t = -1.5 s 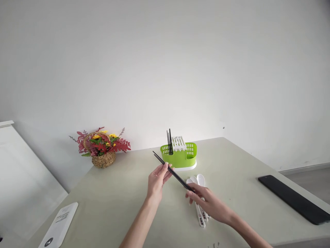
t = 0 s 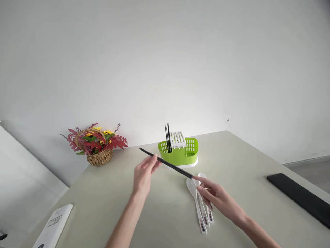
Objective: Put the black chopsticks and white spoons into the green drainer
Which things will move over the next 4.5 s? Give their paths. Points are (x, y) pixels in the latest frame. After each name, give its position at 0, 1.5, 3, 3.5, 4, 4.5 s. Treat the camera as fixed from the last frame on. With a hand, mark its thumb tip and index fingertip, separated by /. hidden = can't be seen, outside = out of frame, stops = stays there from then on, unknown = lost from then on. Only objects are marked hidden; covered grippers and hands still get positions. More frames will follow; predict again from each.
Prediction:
black chopsticks: (168, 164) (166, 138) stops
white spoon: (207, 202) (207, 202) (162, 140) (163, 149) stops
left hand: (156, 156)/(156, 156) (148, 163)/(151, 168) (152, 178)/(156, 184) stops
right hand: (200, 186)/(193, 180) (214, 183)/(212, 184) (171, 131)/(174, 132) (168, 148)/(166, 151) (173, 154)/(168, 150) (203, 178)/(197, 172)

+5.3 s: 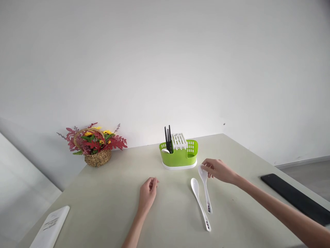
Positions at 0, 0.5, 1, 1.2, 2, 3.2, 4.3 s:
white spoon: (206, 187) (175, 136) (160, 146) (162, 147) (170, 152) stops
white spoon: (200, 203) (200, 203) (200, 203) (200, 203) (200, 203) (177, 172) (159, 148)
right hand: (201, 167)/(202, 170) (184, 123)/(182, 124) (161, 143)/(160, 145) (163, 149)/(159, 151) (176, 159)/(170, 157) (177, 153)/(175, 153) (162, 148)/(160, 150)

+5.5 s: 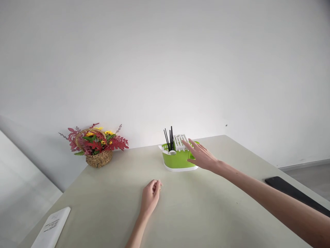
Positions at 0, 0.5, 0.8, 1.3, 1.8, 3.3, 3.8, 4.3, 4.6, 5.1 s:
green utensil drainer: (179, 158) (179, 158) (179, 157) (161, 159) (146, 161) (212, 147) stops
right hand: (189, 159)/(183, 140) (193, 163)/(192, 142) (191, 163)/(194, 144) (174, 164)/(178, 151) (156, 165)/(164, 161) (221, 153)/(229, 141) (209, 174)/(209, 162) (191, 187)/(192, 176) (192, 190)/(192, 177) (197, 196)/(195, 181)

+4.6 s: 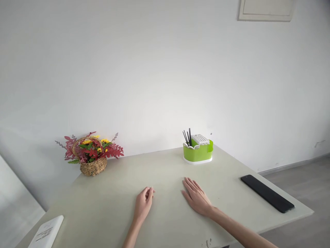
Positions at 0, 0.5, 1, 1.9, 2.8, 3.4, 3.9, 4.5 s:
green utensil drainer: (198, 152) (198, 152) (198, 152) (198, 151) (185, 154) (169, 166) (167, 170) (167, 170)
black chopsticks: (188, 138) (188, 138) (188, 138) (188, 138) (188, 138) (188, 138) (155, 152) (152, 152)
left hand: (153, 188)/(154, 195) (153, 188)/(154, 196) (154, 188)/(155, 195) (156, 188)/(156, 196) (156, 187)/(156, 197) (134, 168)/(137, 173) (161, 147)/(154, 149) (153, 142)/(152, 145)
right hand: (182, 191)/(183, 181) (187, 195)/(185, 183) (195, 194)/(194, 182) (208, 160)/(211, 148) (192, 169)/(193, 155) (182, 183)/(179, 165) (192, 192)/(189, 171) (194, 192)/(192, 175)

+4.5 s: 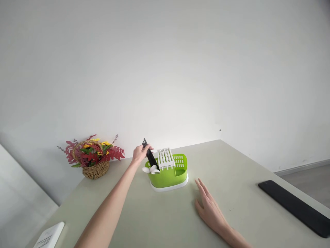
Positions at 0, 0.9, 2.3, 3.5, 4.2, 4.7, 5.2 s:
black chopsticks: (150, 156) hidden (101, 241) stops
white spoon: (153, 170) (153, 170) (153, 174) (136, 157) (119, 216) (118, 220) (121, 219)
white spoon: (156, 172) (156, 172) (156, 175) (139, 154) (127, 202) (131, 209) (132, 209)
white spoon: (146, 169) (146, 169) hidden (138, 161) (120, 208) (124, 217) (126, 221)
right hand: (199, 201)/(196, 181) (199, 203)/(194, 187) (199, 204)/(194, 191) stops

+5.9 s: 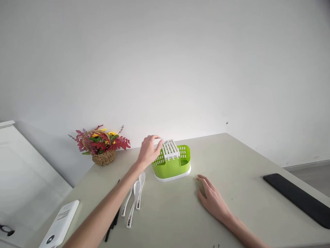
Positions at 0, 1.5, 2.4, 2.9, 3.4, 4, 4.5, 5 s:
black chopsticks: (113, 220) (113, 220) (113, 220) (113, 220) (113, 220) (114, 204) (110, 199) (117, 188)
left hand: (163, 142)/(162, 139) (159, 185)/(161, 187) (160, 226)/(155, 247) (160, 226)/outside (134, 223)/(133, 240) (113, 214)/(107, 206) (108, 210)/(108, 200) (129, 187)/(123, 201)
right hand: (201, 191)/(196, 180) (201, 191)/(196, 181) (207, 205)/(202, 201) stops

